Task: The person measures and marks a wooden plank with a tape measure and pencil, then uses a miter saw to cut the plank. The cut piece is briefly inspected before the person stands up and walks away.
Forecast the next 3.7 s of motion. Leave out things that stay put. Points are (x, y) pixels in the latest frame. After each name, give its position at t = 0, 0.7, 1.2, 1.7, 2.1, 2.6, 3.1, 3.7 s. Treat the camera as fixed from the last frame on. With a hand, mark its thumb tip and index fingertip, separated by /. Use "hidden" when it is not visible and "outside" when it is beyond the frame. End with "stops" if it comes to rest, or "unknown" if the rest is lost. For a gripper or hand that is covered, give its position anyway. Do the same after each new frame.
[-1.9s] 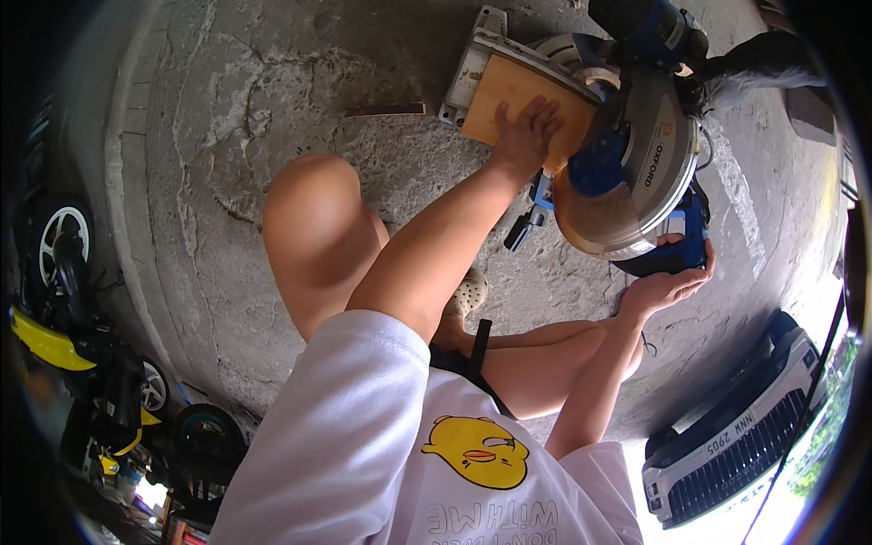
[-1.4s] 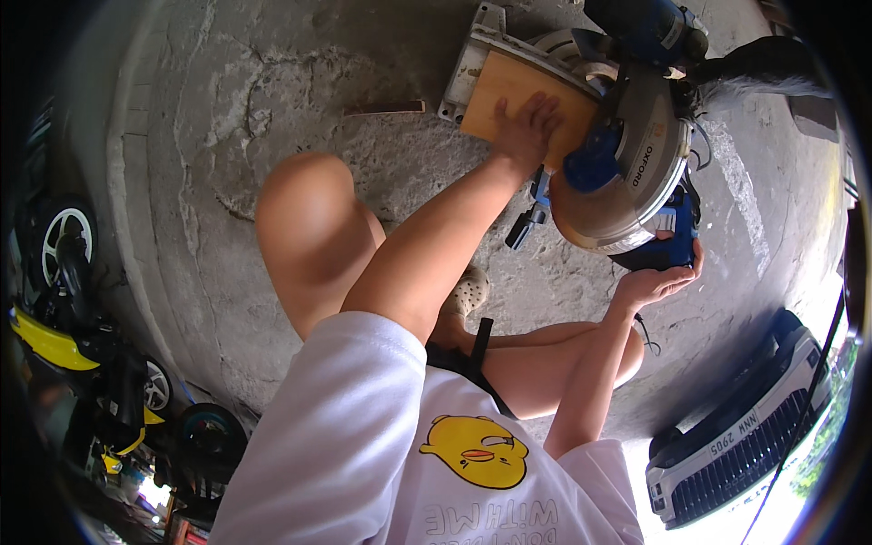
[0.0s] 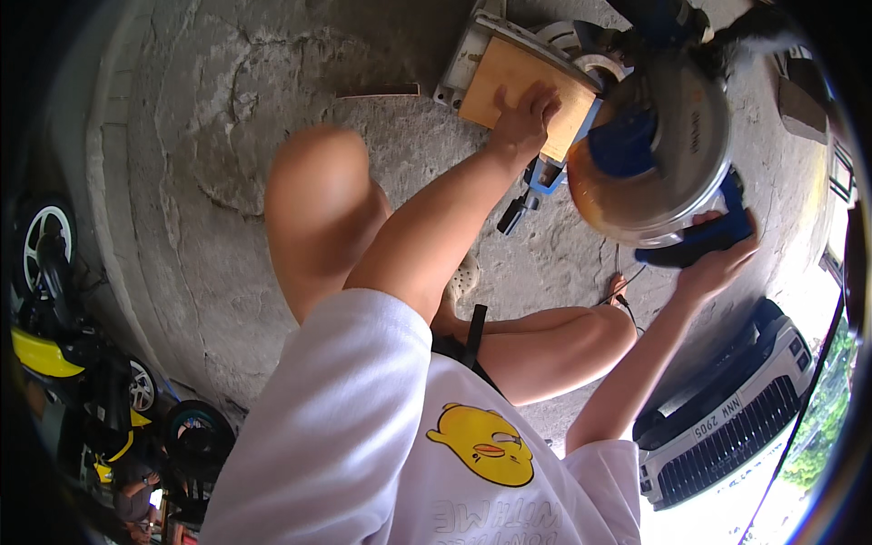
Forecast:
short wooden plank: (527, 98) (528, 98) (527, 98) (515, 93) (523, 93) (565, 168) (641, 240) (601, 215)
blue and silver miter saw: (649, 134) (638, 138) (626, 137) (654, 139) (675, 105) (697, 119) stops
left hand: (536, 124)/(554, 102) (535, 127)/(556, 103) (536, 128)/(556, 104) (522, 126)/(544, 95) (512, 113)/(547, 95) (545, 133)/(564, 118) (651, 182)/(634, 110) (637, 245)/(661, 144)
right hand: (757, 242)/(741, 207) (720, 263)/(711, 225) (679, 266)/(678, 231) (753, 223)/(737, 193) (799, 104)/(792, 106) (729, 261)/(702, 236) (550, 340)/(653, 266) (571, 230)/(618, 219)

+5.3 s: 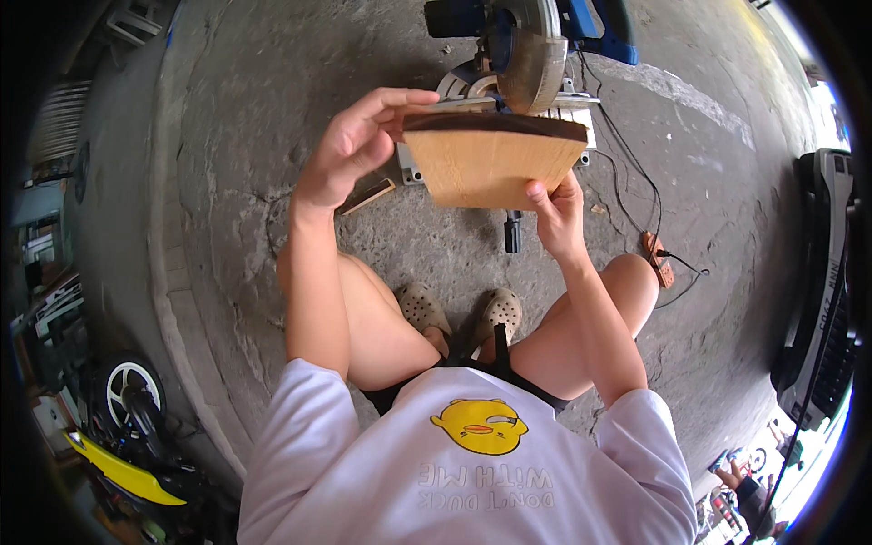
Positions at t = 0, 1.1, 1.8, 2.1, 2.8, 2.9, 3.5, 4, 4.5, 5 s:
short wooden plank: (493, 161) (463, 148) (471, 164) (472, 166) (474, 159) (473, 158) (477, 156) (484, 159) (470, 168) (463, 168)
left hand: (378, 123)/(435, 94) (413, 108)/(420, 107) (429, 119)/(431, 126) (424, 121)/(433, 129) (414, 108)/(439, 109) (424, 103)/(437, 97) (429, 109)/(433, 89) (458, 156)/(468, 130) (457, 183)/(477, 144) (461, 190)/(485, 146)
right hand: (525, 185)/(525, 160) (473, 182)/(480, 167) (466, 192)/(471, 168) (466, 195)/(470, 170) (464, 197)/(469, 178) (464, 198)/(468, 181) (466, 196)/(471, 180) (482, 185)/(482, 167) (476, 180)/(482, 159) (495, 158)/(476, 175)

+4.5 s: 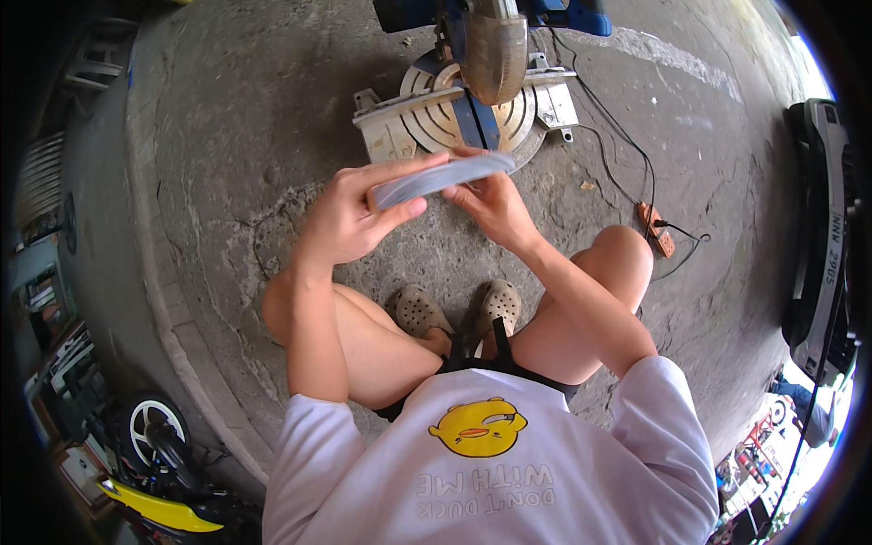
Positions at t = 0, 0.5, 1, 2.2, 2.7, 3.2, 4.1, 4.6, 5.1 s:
short wooden plank: (439, 181) (433, 180) (445, 177) (431, 145) (430, 138) (425, 136) (430, 141) stops
blue and silver miter saw: (486, 52) (486, 52) (486, 52) (486, 52) (486, 52) (486, 52) (478, 35) stops
left hand: (424, 205)/(439, 159) (435, 203)/(453, 154) (443, 202)/(458, 154) (452, 177)/(461, 140) (446, 174)/(451, 135) (426, 177)/(386, 138) (441, 192)/(440, 156) (460, 274)/(445, 286) (392, 506)/(389, 467)
right hand: (449, 190)/(453, 165) (467, 162)/(449, 183) (496, 151)/(468, 178) (475, 154)/(487, 135) (469, 167)/(490, 150) (476, 153)/(486, 149) outside (553, 26)/(555, 7) (550, 397)/(549, 382)

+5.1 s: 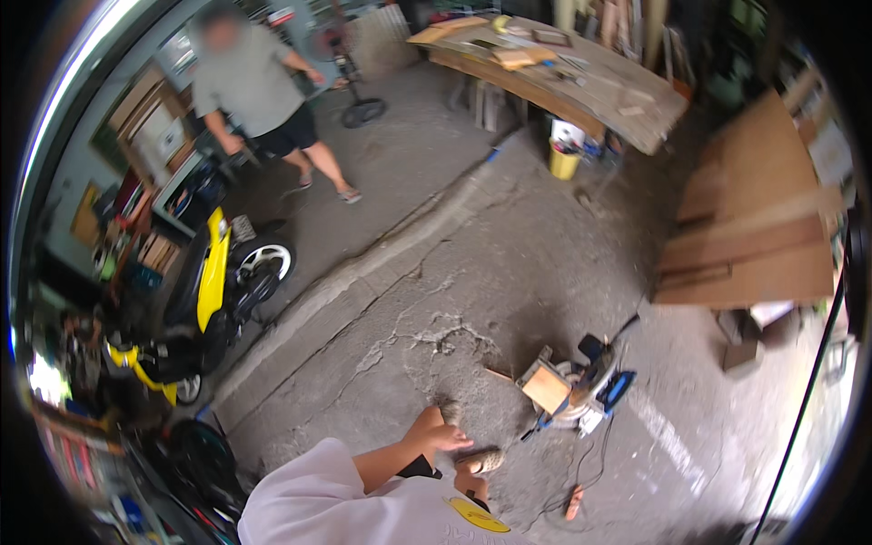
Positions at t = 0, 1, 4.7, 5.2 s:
left hand: (472, 443)/(463, 440) (402, 290)/(398, 306) (209, 234)/(214, 229) (172, 279)/(177, 279)
right hand: (501, 479)/(501, 478) (505, 350)/(503, 356) unknown

